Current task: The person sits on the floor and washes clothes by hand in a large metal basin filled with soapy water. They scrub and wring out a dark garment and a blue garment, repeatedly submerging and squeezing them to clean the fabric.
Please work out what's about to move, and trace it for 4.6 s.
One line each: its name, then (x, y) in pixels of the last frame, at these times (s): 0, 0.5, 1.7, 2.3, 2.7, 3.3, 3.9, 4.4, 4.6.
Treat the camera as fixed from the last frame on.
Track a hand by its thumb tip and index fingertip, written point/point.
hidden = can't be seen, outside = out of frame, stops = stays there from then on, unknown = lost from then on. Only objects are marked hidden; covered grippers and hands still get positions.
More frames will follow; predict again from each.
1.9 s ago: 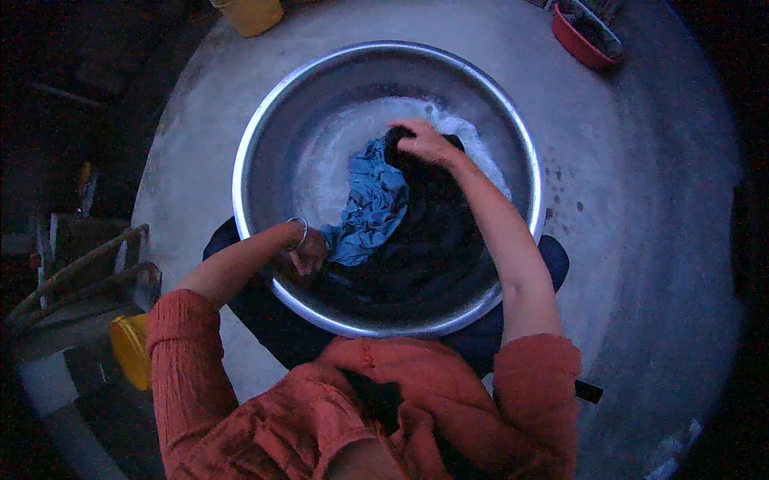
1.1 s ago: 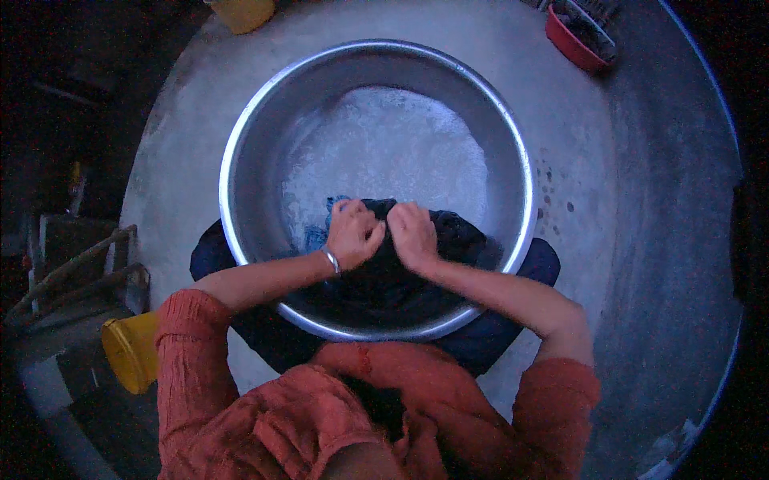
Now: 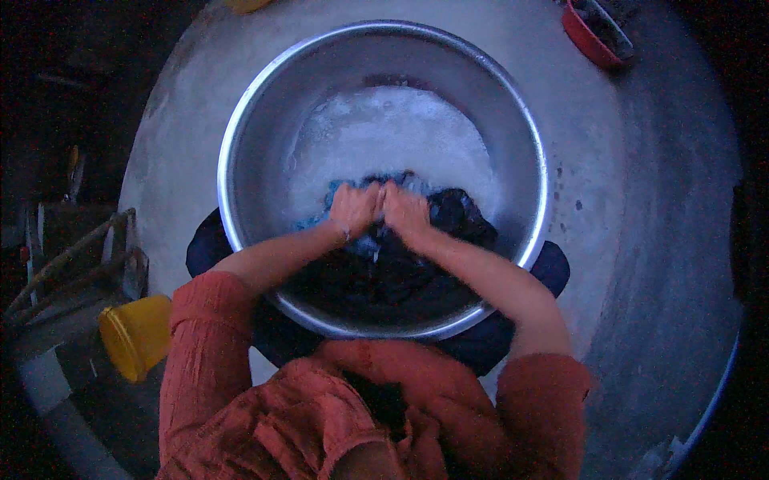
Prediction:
black garment: (402, 252) (403, 239) (410, 249) (412, 232) (412, 252) (410, 223) (398, 249) (399, 220) (389, 198)
blue garment: (346, 222) (341, 237) (318, 232) (353, 224) (316, 234) (350, 228) (306, 205) (333, 229) (344, 249)
left hand: (380, 197)/(373, 196) (376, 174)/(372, 172) (377, 246)/(367, 246) (379, 146)/(371, 142) (373, 254)/(365, 250) (392, 146)/(389, 142) (378, 201)/(375, 193) (335, 182)/(325, 184) (333, 238)/(331, 232)
right hand: (384, 197)/(389, 195) (388, 176)/(399, 171) (387, 239)/(392, 228) (392, 152)/(410, 133) (385, 246)/(392, 234) (419, 148)/(433, 142) (386, 199)/(392, 195) (434, 216)/(438, 174) (407, 155)/(406, 127)

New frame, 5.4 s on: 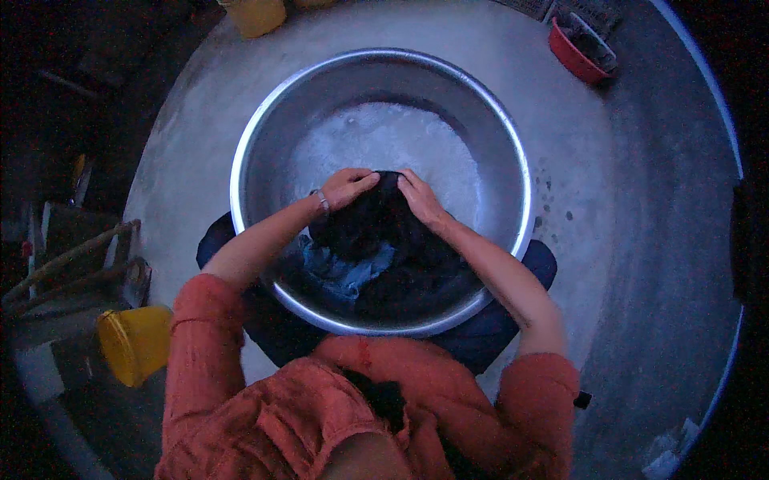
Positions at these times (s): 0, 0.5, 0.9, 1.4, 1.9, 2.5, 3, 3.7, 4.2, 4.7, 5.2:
black garment: (390, 228) (383, 225) (370, 208) (379, 227) (379, 231) (381, 211) (376, 218) (369, 232) (359, 238) stops
left hand: (375, 179)/(373, 183) (351, 191)/(350, 193) (346, 158)/(343, 173) (368, 204)/(360, 205) (353, 201)/(346, 203) (366, 167)/(360, 162) (333, 244)/(324, 237) (381, 169)/(380, 174) (365, 176)/(358, 181) (378, 170)/(371, 186) (379, 172)/(371, 172)
right hand: (397, 179)/(393, 176) (359, 189)/(368, 191) (366, 160)/(374, 164) (373, 189)/(379, 192) (361, 203)/(365, 199) (367, 164)/(375, 166) (412, 194)/(433, 168) (390, 174)/(391, 173) (368, 169)/(376, 171) (390, 192)/(394, 181) (387, 183)/(392, 173)

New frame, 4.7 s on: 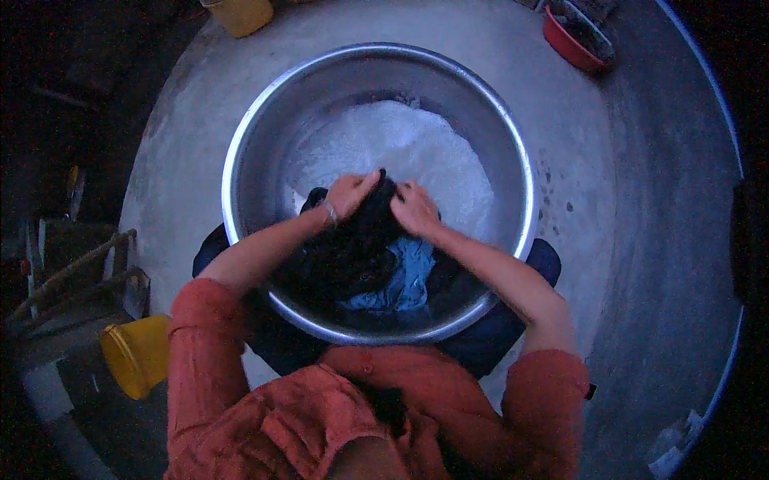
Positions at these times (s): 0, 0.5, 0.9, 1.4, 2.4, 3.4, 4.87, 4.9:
black garment: (357, 240) (358, 240) (355, 240) (350, 253) (350, 256) (345, 252) (346, 258) (349, 261)
left hand: (376, 175)/(370, 191) (377, 177)/(370, 177) (373, 179)/(370, 184) (377, 187)/(370, 188) (358, 194)/(355, 190) (378, 193)/(372, 194) (349, 217)/(345, 215) (348, 229)/(343, 225)
right hand: (390, 197)/(393, 185) (386, 187)/(391, 177) (384, 190)/(386, 185) (379, 199)/(384, 194) (363, 193)/(370, 193) (382, 199)/(389, 199) (356, 223)/(366, 209) (355, 238)/(364, 221)

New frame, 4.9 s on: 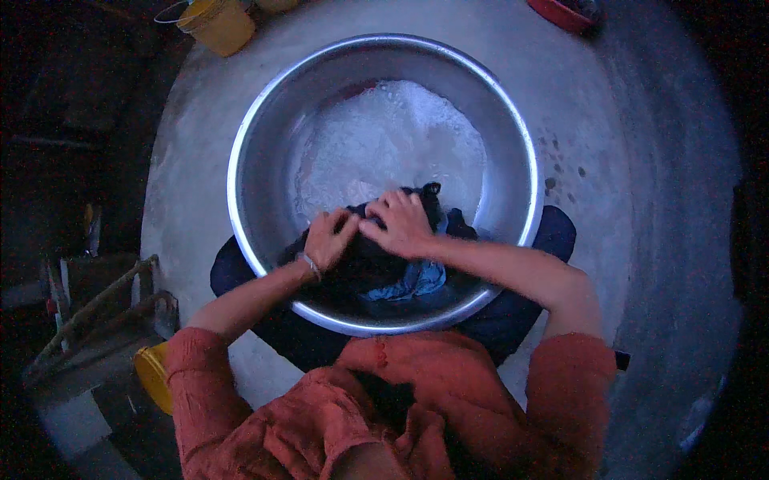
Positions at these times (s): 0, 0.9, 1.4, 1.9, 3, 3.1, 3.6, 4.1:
black garment: (363, 252) (364, 237) (358, 248) (358, 224) (372, 227) (359, 233) (357, 232) (398, 246)
blue garment: (416, 278) (416, 278) (416, 278) (419, 266) (475, 185) (445, 155) (411, 171) (384, 106)
left hand: (356, 221)/(352, 217) (381, 168)/(371, 178) (374, 197)/(364, 205) (342, 181)/(331, 192) (352, 191)/(345, 164) (346, 191)/(337, 165) (351, 194)/(346, 170) (398, 274)/(430, 262)
right hand: (364, 228)/(372, 210) (382, 183)/(388, 169) (379, 205)/(383, 199) (424, 246)/(434, 225) outside unknown

